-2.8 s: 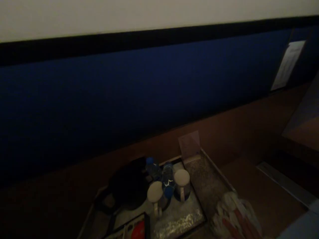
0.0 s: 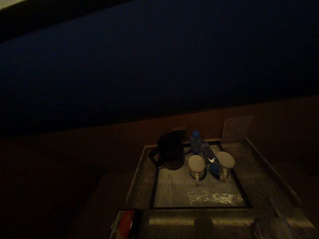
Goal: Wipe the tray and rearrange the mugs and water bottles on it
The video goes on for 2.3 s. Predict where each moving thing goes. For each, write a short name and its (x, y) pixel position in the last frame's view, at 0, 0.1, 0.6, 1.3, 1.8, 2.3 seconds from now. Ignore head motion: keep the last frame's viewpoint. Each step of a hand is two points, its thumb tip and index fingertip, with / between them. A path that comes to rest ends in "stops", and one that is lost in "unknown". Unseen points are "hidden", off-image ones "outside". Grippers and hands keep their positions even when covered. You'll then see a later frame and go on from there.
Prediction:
water bottle with blue cap: (196, 143) (196, 143) (196, 143) (194, 140) (200, 120) (241, 137)
water bottle with blue cap: (210, 158) (210, 158) (210, 158) (207, 152) (231, 129) (252, 134)

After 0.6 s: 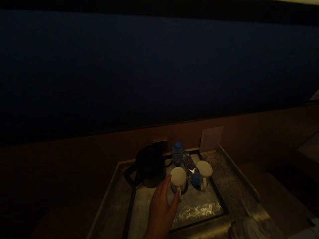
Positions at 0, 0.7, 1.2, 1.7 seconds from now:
water bottle with blue cap: (177, 154) (177, 152) (182, 133) (218, 146)
water bottle with blue cap: (191, 169) (189, 164) (209, 140) (225, 143)
left hand: (175, 191)/(172, 177) (180, 157)/(177, 145) (190, 133)/(180, 121) (225, 148)/(219, 135)

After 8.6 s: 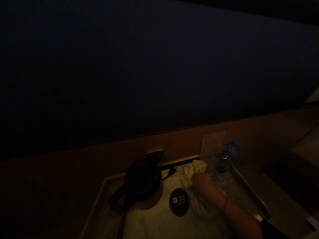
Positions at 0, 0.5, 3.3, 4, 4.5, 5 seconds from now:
white cleaning cloth: (195, 193) (201, 201) outside outside stops
white mug: hidden hidden hidden outside outside (207, 181)

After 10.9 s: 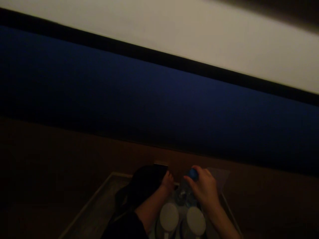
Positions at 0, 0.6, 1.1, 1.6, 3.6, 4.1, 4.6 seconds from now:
water bottle with blue cap: (188, 186) (174, 183) stops
right hand: (188, 175)/(191, 168) (175, 173)/(179, 169) (180, 183)/(185, 169) (195, 230)/(199, 211) unknown

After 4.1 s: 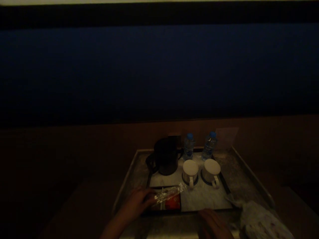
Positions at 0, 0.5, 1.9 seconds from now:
long clear plastic packet: (169, 194) (168, 193) (215, 198)
left hand: (154, 198)/(155, 194) (156, 200)/(157, 199) (199, 195)/(204, 192)

